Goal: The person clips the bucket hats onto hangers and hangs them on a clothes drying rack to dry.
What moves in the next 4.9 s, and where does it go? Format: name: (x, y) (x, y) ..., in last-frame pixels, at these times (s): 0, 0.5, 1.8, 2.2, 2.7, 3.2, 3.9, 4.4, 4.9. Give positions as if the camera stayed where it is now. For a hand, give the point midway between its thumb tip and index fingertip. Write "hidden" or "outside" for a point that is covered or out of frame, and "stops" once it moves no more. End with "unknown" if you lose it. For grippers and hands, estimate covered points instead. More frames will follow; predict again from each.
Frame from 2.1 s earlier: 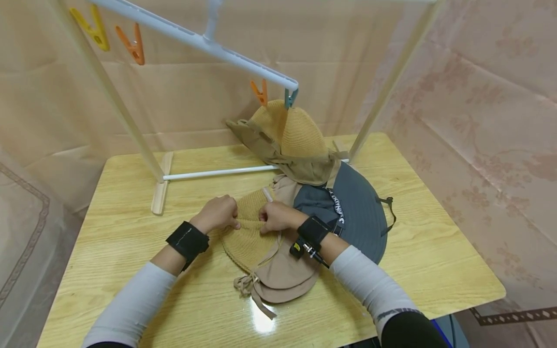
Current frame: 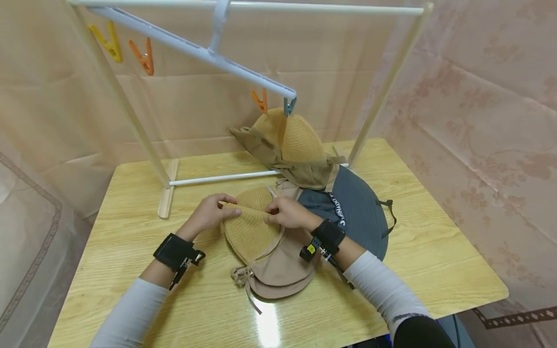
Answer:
straw bucket hat with beige brim and bow: (265, 246) (263, 239) (258, 231) (257, 229) (250, 230) (244, 230) (241, 222) (239, 217) (239, 213)
left hand: (240, 206) (233, 189) (230, 188) (235, 188) (236, 189) (226, 189) (226, 183) (224, 180) (234, 172)
right hand: (265, 219) (268, 214) (265, 204) (263, 202) (259, 206) (251, 207) (251, 201) (249, 198) (249, 192)

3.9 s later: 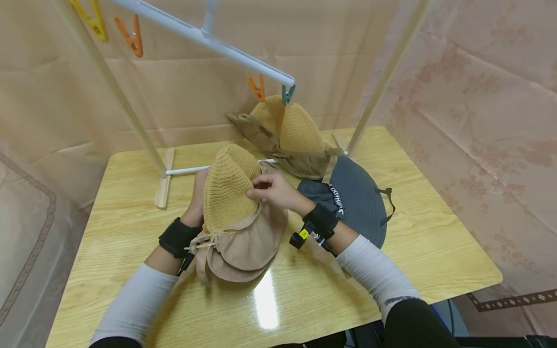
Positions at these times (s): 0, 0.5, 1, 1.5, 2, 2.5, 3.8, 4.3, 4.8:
straw bucket hat with beige brim and bow: (238, 214) (237, 209) (236, 205) (237, 199) (237, 200) (235, 201) (235, 189) stops
left hand: (222, 175) (220, 172) (231, 164) (234, 154) (228, 142) (230, 148) (229, 137) (226, 134) (228, 132)
right hand: (249, 193) (247, 189) (247, 184) (243, 173) (242, 173) (241, 177) (240, 165) (239, 163) (242, 158)

